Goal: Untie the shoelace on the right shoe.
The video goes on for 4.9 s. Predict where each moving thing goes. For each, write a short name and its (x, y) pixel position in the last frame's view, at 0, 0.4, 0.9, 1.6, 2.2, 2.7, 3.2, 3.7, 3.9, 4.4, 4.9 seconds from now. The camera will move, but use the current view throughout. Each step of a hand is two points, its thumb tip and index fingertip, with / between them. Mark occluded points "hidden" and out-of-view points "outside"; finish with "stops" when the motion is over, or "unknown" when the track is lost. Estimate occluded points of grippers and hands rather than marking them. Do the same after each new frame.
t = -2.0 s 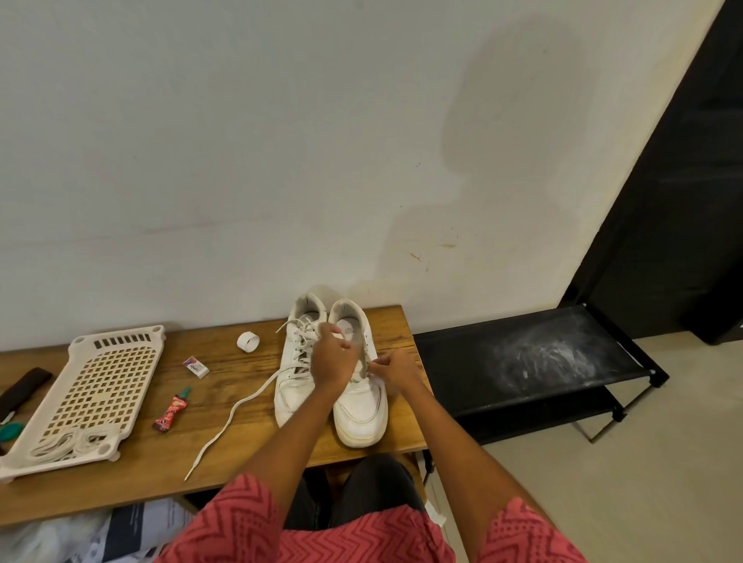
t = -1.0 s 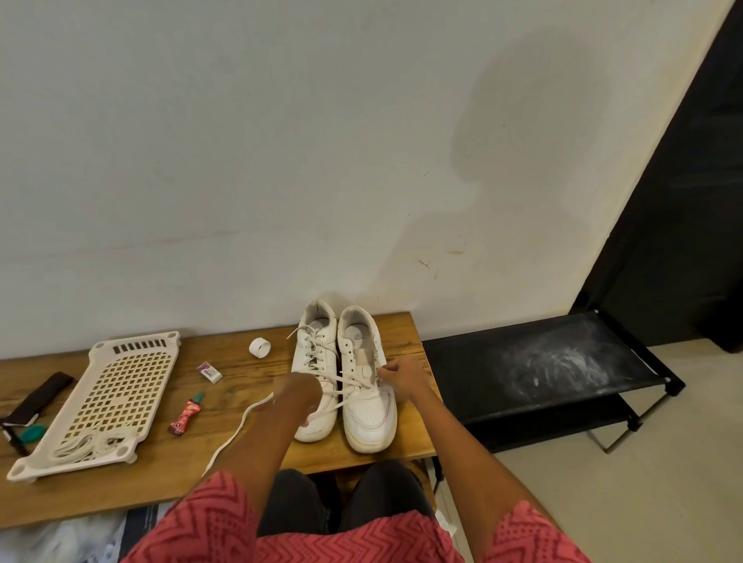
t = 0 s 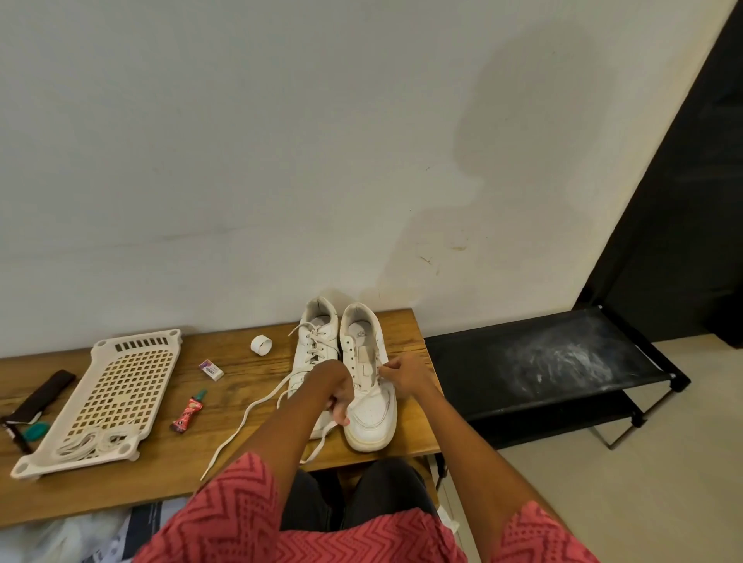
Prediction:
white shoelace: (309, 405) (287, 392) (287, 392) (289, 391) (391, 372) (383, 387) (404, 363) (421, 377) (431, 361) (435, 389) (434, 371)
right hand: (379, 369)/(381, 376) (377, 370)/(380, 377) (380, 370)/(382, 377) (358, 382)/(362, 375) (436, 366)/(430, 368) (392, 368)/(395, 363) (403, 351)/(402, 344) (383, 373)/(381, 372) (461, 353)/(461, 352) (367, 384)/(366, 376) (453, 346)/(452, 350)

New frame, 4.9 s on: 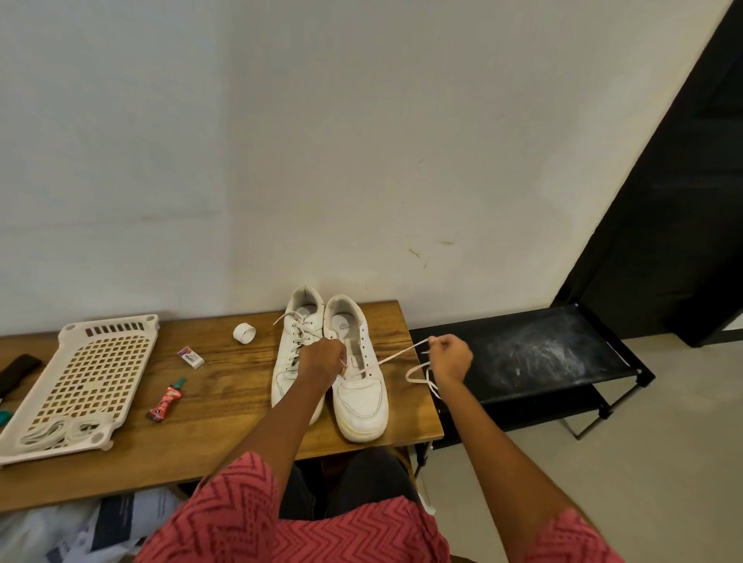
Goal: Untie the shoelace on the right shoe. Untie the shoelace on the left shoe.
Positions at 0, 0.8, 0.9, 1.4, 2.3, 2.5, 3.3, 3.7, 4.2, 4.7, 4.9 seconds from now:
white sneaker: (355, 371) (354, 372) (353, 372) (353, 370) (353, 373) (353, 373) (353, 373) (353, 373) (352, 367) (370, 345) (371, 344)
white shoelace: (420, 363) (424, 384) (425, 384) (402, 372) (251, 331) (195, 362) (197, 433) (204, 430) (181, 417) (190, 407) (190, 407)
left hand: (342, 363)/(342, 359) (342, 364)/(341, 357) (342, 364)/(341, 357) (337, 362)/(336, 359) (260, 329)/(262, 339) (208, 339)/(219, 346) (192, 432)/(189, 426) (216, 414)/(188, 398) (235, 398)/(232, 384) (304, 339)/(296, 319) (306, 345)/(302, 314)
right hand: (440, 339)/(438, 343) (355, 373)/(356, 371) (354, 377)/(357, 371) (397, 356)/(399, 358) (314, 259)/(326, 274) (229, 330)/(240, 330) (210, 437)/(212, 407) (229, 391)/(237, 382) (319, 367)/(334, 349) (353, 344)/(360, 322) (353, 342)/(360, 320)

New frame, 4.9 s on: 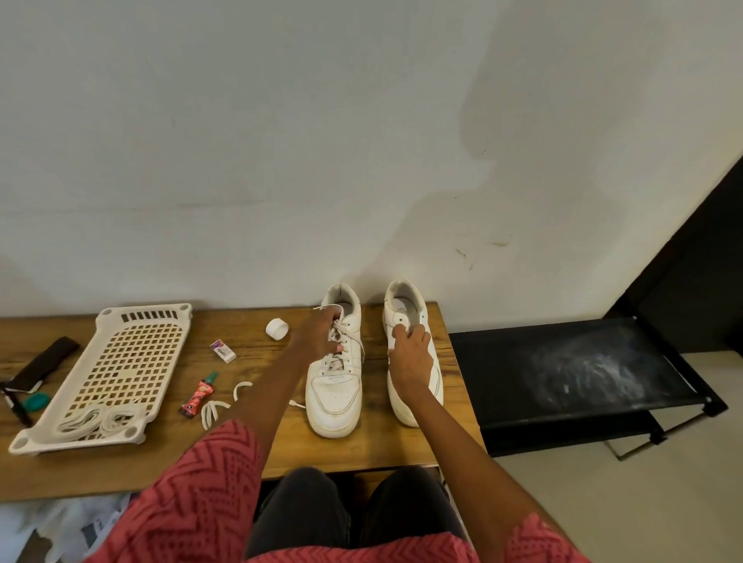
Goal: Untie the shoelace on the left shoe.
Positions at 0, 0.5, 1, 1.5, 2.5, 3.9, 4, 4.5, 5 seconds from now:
white sneaker: (337, 361) (344, 384) stops
white shoelace: (339, 342) (344, 359) (337, 351) (344, 361) (338, 355) (337, 354) (340, 355) (350, 353) (354, 355)
left hand: (342, 348)/(339, 314) (348, 366)/(346, 332) (306, 333)/(314, 332) (337, 335)/(347, 327) (328, 337)/(325, 338) (323, 339)/(334, 325) (330, 344)/(344, 330) (330, 353)/(343, 331) (335, 339)/(340, 335)
right hand: (392, 348)/(400, 324) (355, 350)/(360, 350) (336, 338)/(344, 345) (346, 328)/(343, 327) (351, 339)/(348, 336) (342, 351)/(346, 354) (348, 348)/(356, 352) (377, 328)/(375, 331) (404, 316)/(412, 307)

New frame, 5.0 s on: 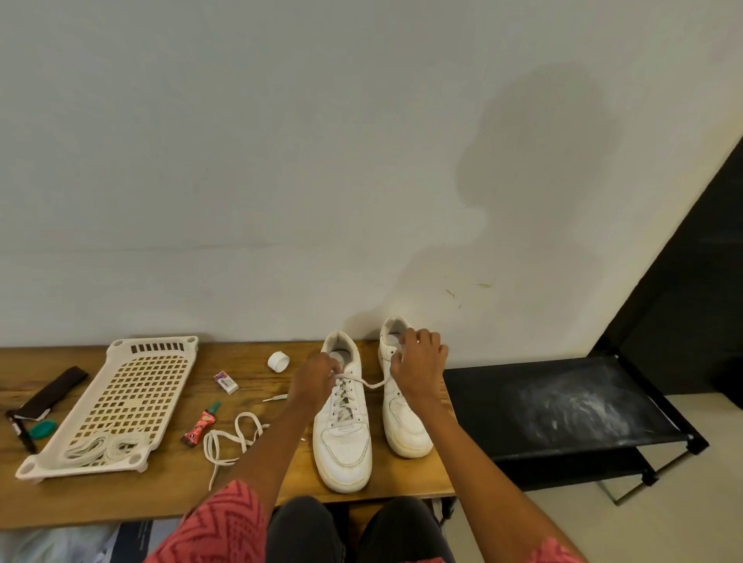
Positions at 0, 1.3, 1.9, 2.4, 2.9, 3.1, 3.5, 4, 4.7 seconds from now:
left hand: (334, 371)/(339, 367) (315, 358)/(317, 349) (332, 358)/(334, 362) (338, 364)/(324, 365) (328, 372)/(328, 367) (329, 370)/(329, 367) (329, 370)/(329, 367) (327, 372)/(330, 367) (328, 376)/(331, 370)
right hand: (398, 349)/(406, 341) (364, 364)/(365, 370) (380, 352)/(383, 355) (340, 370)/(342, 364) (345, 375)/(343, 371) (360, 376)/(355, 375) (339, 383)/(342, 375) (351, 368)/(356, 355) (357, 354)/(357, 351)

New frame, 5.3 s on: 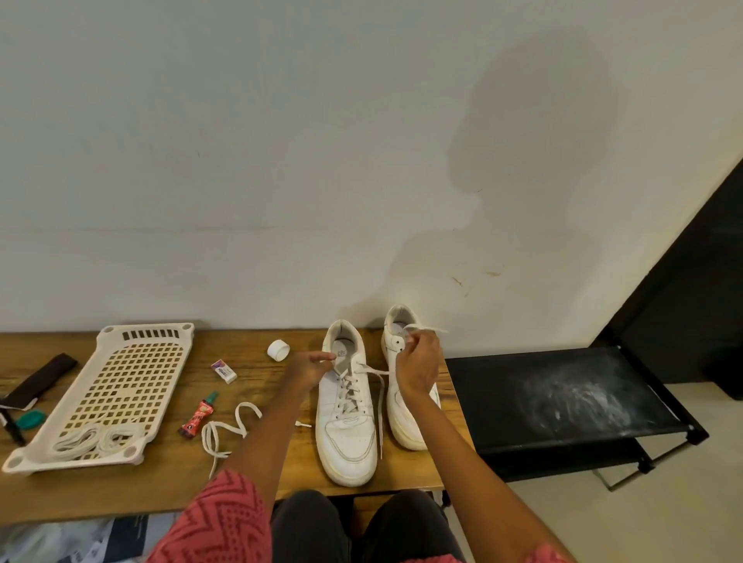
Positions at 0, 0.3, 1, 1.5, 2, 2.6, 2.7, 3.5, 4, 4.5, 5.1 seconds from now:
white shoelace: (363, 375) (356, 386) (348, 387) (348, 380) (336, 391) (340, 384) (328, 386) (345, 390) stops
left hand: (333, 361)/(334, 357) (345, 356)/(343, 356) (330, 376)/(336, 368) (346, 358)/(340, 360) (301, 394)/(304, 402) (315, 371)/(321, 376) (289, 390)/(298, 395) (340, 364)/(342, 357) (329, 367)/(324, 359) (343, 372)/(340, 366) (340, 368)/(341, 355)
right hand: (410, 338)/(410, 337) (384, 373)/(389, 369) (357, 388)/(362, 396) (354, 387)/(360, 397) (357, 385)/(363, 396) stops

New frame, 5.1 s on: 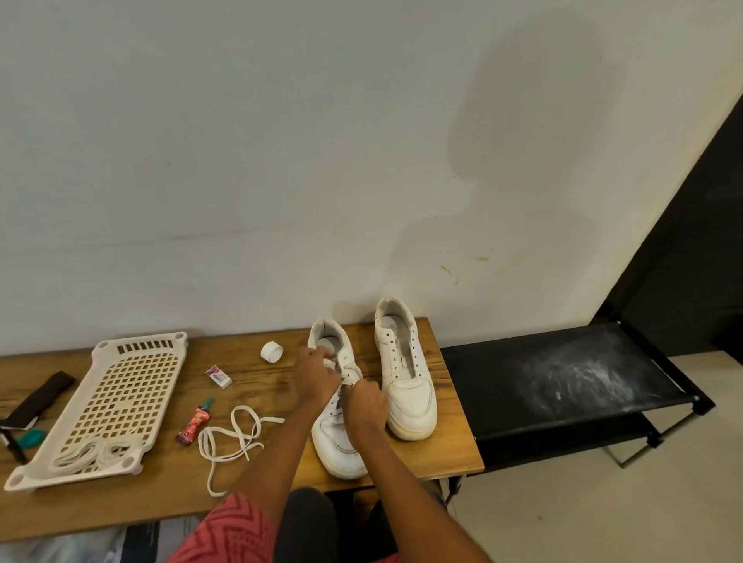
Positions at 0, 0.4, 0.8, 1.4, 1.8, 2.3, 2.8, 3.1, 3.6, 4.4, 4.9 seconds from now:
white shoelace: (338, 385) (342, 382) (343, 385) (315, 399) (333, 388) (327, 385) (332, 388) (339, 377) (336, 387) (356, 380) (350, 384)
left hand: (331, 365)/(331, 352) (338, 358)/(339, 356) (334, 354)/(334, 353) (263, 395)/(243, 380) (325, 354)/(323, 351) (311, 366)/(321, 361) (316, 368)/(325, 361) (315, 368)/(324, 361) (314, 369)/(324, 361) (316, 369)/(326, 360) (329, 351)/(326, 333)
right hand: (352, 385)/(354, 389) (350, 382)/(356, 388) (351, 384)/(357, 386) (344, 383)/(355, 391) (335, 370)/(331, 354) (336, 371)/(332, 368) (331, 359)/(332, 353) (359, 348)/(355, 350) (329, 361)/(333, 359) (416, 321)/(411, 327) (362, 375)/(368, 384)

